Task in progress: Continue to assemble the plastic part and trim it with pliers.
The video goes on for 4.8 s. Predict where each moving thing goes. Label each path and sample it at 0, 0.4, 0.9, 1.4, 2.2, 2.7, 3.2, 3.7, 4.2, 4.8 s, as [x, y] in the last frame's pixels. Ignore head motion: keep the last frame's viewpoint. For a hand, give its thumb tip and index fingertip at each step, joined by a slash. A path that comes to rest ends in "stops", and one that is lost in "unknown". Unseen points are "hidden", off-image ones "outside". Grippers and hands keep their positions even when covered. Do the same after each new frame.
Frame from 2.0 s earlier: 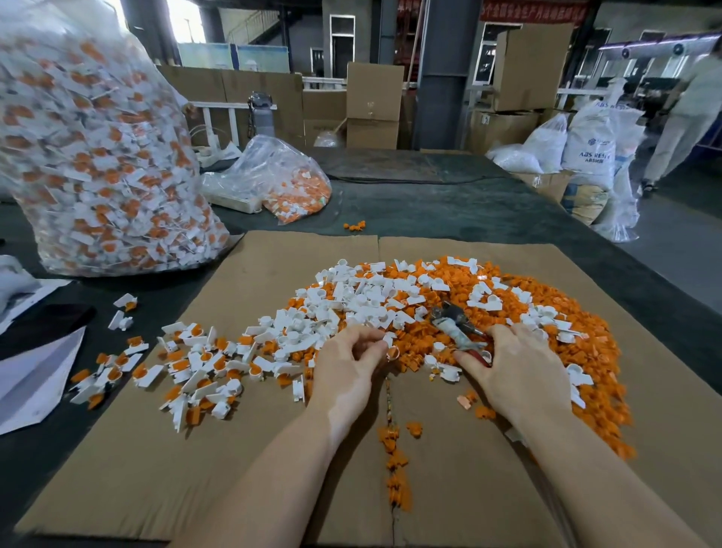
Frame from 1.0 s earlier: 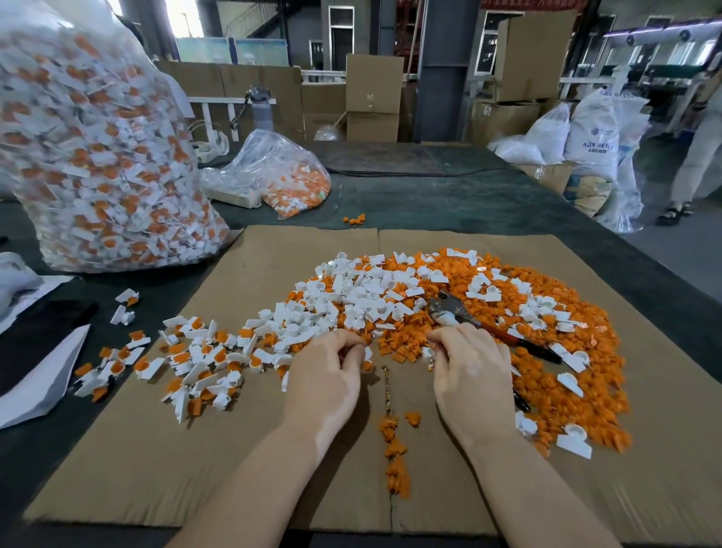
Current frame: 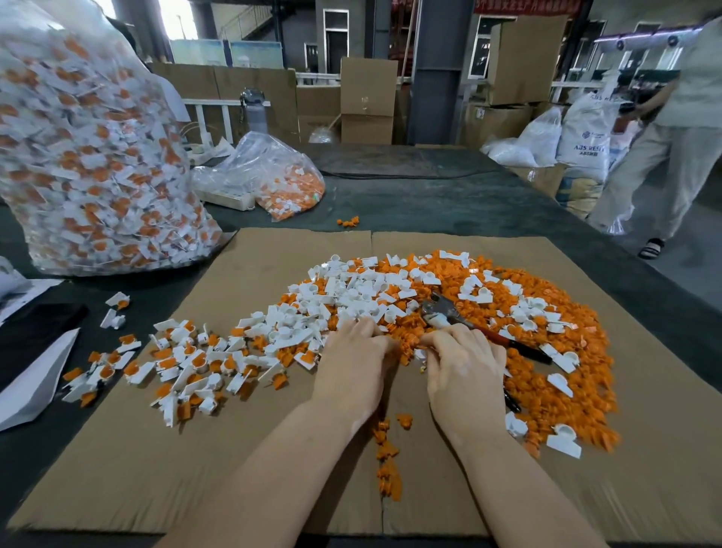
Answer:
white plastic clip: hidden hidden hidden [421, 357] [421, 356] [407, 344] [392, 341] stops
left hand: [391, 343]/[407, 324] [378, 352]/[383, 336] [384, 364]/[386, 361] [399, 388]/[407, 382] [397, 361]/[405, 362] [406, 342]/[406, 333] [395, 337]/[392, 340] [389, 334]/[388, 338] [396, 338]/[394, 342] [393, 336]/[390, 337]
right hand: [437, 358]/[427, 347] [437, 359]/[428, 349] [411, 370]/[408, 365] [442, 363]/[426, 353] [417, 355]/[421, 347] [411, 342]/[402, 333] [413, 371]/[414, 376] [408, 357]/[407, 354] [411, 346]/[403, 338] [409, 355]/[398, 344]

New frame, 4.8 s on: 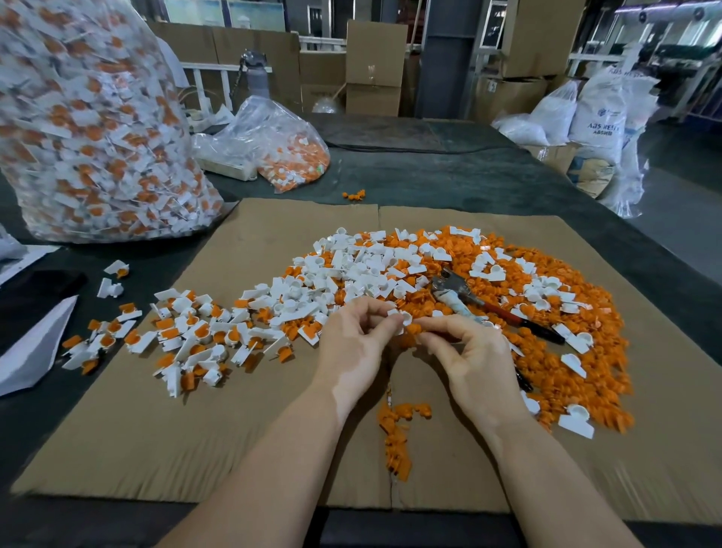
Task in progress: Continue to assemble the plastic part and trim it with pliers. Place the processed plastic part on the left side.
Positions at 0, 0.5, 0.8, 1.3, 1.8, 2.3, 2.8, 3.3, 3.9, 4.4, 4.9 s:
red-and-black handled pliers: [478, 307] [478, 307] [478, 307] [478, 307] [478, 307] [478, 307] [478, 307] [472, 305] [471, 307] [459, 299] [452, 323]
white plastic clip: [400, 319] [391, 313] [394, 317] [401, 321] [410, 330] [405, 331] [403, 329] [400, 320] [399, 315] [397, 279] [395, 281]
small orange plastic insert: hidden hidden hidden [427, 330] [418, 331] [412, 328] [412, 328] hidden hidden hidden hidden
left hand: [403, 311]/[400, 313] [392, 306]/[390, 309] [395, 309]/[394, 312] [400, 312]/[401, 317] [411, 321]/[414, 325] [403, 316]/[410, 319] [403, 315]/[407, 316] [408, 318]/[404, 315] [407, 312]/[402, 309] [399, 276]/[399, 283] [395, 279]/[393, 286]
right hand: [420, 331]/[409, 320] [396, 368]/[389, 374] [414, 338]/[405, 323] [427, 327]/[422, 324] [424, 332]/[424, 327] [417, 324]/[417, 315] [413, 333]/[408, 311] [471, 302]/[489, 288] [459, 310]/[487, 301] [450, 295]/[455, 312] [438, 333]/[431, 327]

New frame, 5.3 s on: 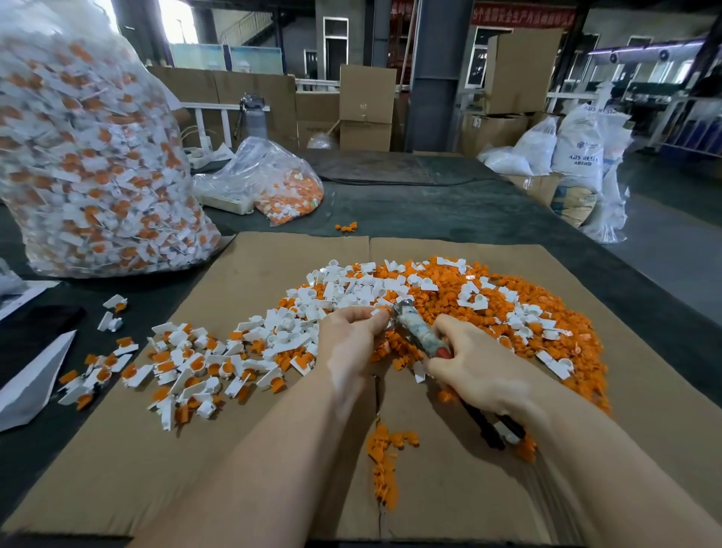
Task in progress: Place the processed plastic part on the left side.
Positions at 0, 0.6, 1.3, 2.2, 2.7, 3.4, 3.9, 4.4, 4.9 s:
red-and-black handled pliers: [438, 349] [458, 343] [470, 341] stops
white plastic clip: [385, 313] [389, 342] [400, 356] [403, 362] hidden hidden hidden hidden hidden
small orange plastic insert: hidden [394, 344] [400, 363] hidden hidden hidden hidden hidden hidden
left hand: [386, 312]/[385, 317] [387, 331]/[391, 324] [396, 343]/[403, 341] [418, 369]/[416, 343] [346, 357]/[344, 354] [394, 354]/[399, 343] [411, 363]/[409, 364] [401, 352]/[400, 343] [397, 352]/[399, 349]
right hand: [420, 351]/[427, 347] [427, 350]/[461, 327] [410, 371]/[404, 359] [415, 365]/[415, 367] [441, 355]/[441, 358] [434, 372]/[431, 369] [430, 366]/[427, 367] [406, 383]/[418, 372] [424, 371]/[426, 364]

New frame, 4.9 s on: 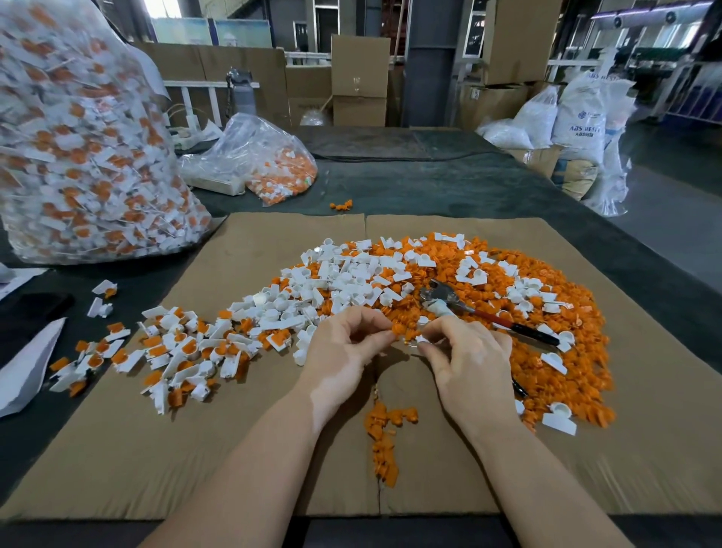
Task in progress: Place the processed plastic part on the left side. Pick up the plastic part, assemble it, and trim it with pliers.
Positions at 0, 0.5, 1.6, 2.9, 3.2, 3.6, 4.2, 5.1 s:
white plastic clip: [420, 340] [419, 342] [389, 339] [394, 340] [390, 336] [396, 340] [390, 340] [392, 325]
small orange plastic insert: [396, 333] [393, 370] [388, 396] stops
left hand: [395, 330]/[396, 326] [391, 358]/[407, 360] [389, 328]/[389, 324] [401, 332]/[404, 332] [398, 326]/[398, 324] [401, 333]/[405, 335] [391, 327]/[396, 328] [395, 320]/[392, 319]
right hand: [422, 348]/[424, 341] [423, 345]/[424, 339] [425, 348]/[415, 334] [416, 331]/[408, 327] [413, 331]/[409, 330] [409, 344]/[419, 357] [401, 345]/[395, 320] [457, 334]/[480, 316]

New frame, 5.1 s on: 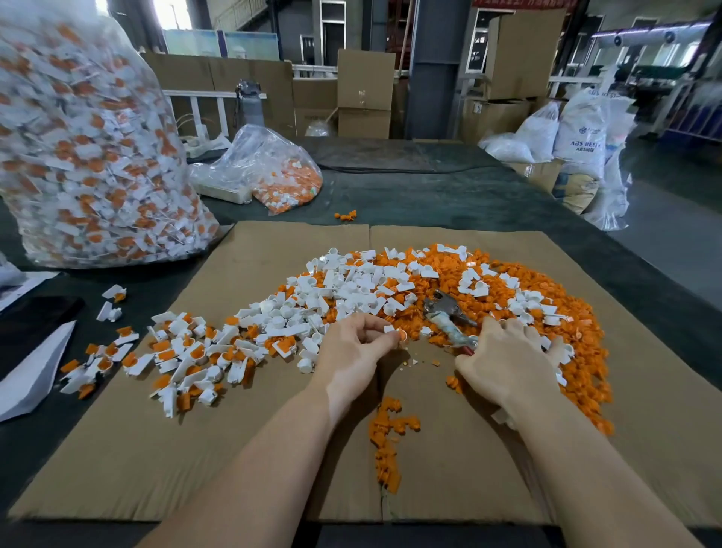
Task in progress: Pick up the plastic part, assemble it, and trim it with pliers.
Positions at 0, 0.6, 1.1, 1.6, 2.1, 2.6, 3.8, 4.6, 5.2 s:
red-and-black handled pliers: [464, 337] [438, 331] [431, 333] [435, 339] [455, 334] [465, 327] stops
white plastic clip: [396, 334] [380, 299] [377, 305] [374, 308] [389, 334] [373, 342] hidden hidden hidden
white plastic clip: hidden hidden hidden hidden hidden hidden hidden [388, 314] [399, 333]
small orange plastic insert: [402, 336] hidden hidden hidden [391, 339] [374, 352] hidden hidden hidden
left hand: [399, 330]/[395, 328] [386, 298]/[384, 302] [380, 304]/[378, 305] [376, 308]/[376, 311] [382, 323]/[388, 312] [367, 329]/[376, 325] [404, 336]/[410, 330] [396, 310]/[388, 297] [397, 336]/[400, 330]
right hand: [459, 344]/[481, 327] [425, 331]/[430, 359] [406, 318]/[420, 355] [411, 329]/[429, 340] [434, 341]/[464, 310] [437, 343]/[437, 337] [412, 352]/[408, 342] [421, 340]/[418, 338] [422, 337]/[415, 333]

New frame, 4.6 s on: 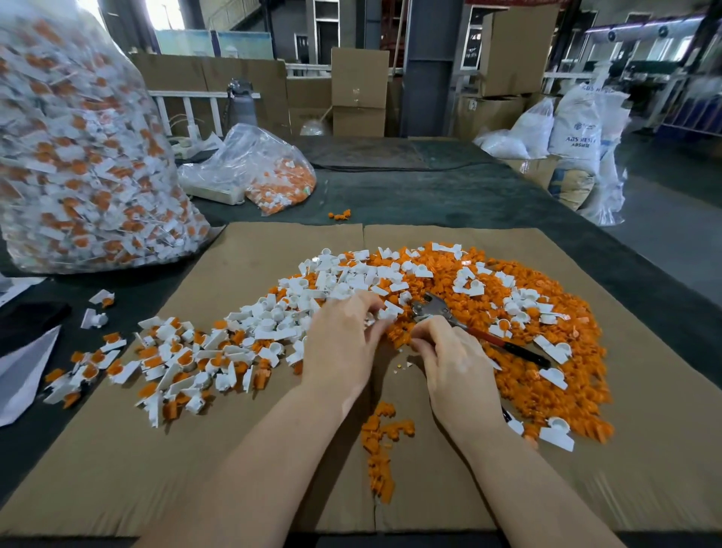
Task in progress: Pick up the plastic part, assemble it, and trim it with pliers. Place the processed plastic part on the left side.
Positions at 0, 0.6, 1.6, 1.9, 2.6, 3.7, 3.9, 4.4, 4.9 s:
red-and-black handled pliers: [460, 327] [460, 327] [460, 327] [460, 327] [453, 337] [428, 344] [429, 345] [456, 326] [463, 325]
white plastic clip: [381, 315] [392, 335] [388, 340] [390, 343] [389, 333] [375, 312] [375, 312] [375, 323] [382, 341]
small orange plastic insert: hidden [407, 338] [398, 342] [397, 344] [395, 334] hidden hidden hidden [384, 348]
left hand: [388, 311]/[381, 298] [390, 338]/[393, 332] [389, 344]/[396, 329] [391, 343]/[399, 331] [393, 333]/[390, 326] [373, 312]/[373, 306] [375, 314]/[375, 307] [369, 325]/[375, 313] [372, 329]/[375, 314]
right hand: [415, 341]/[411, 340] [416, 339]/[408, 335] [402, 352]/[398, 329] [402, 348]/[395, 328] [441, 341]/[467, 329] [414, 349]/[416, 363] [414, 347]/[425, 357] [436, 327]/[462, 313] [411, 338]/[411, 320]

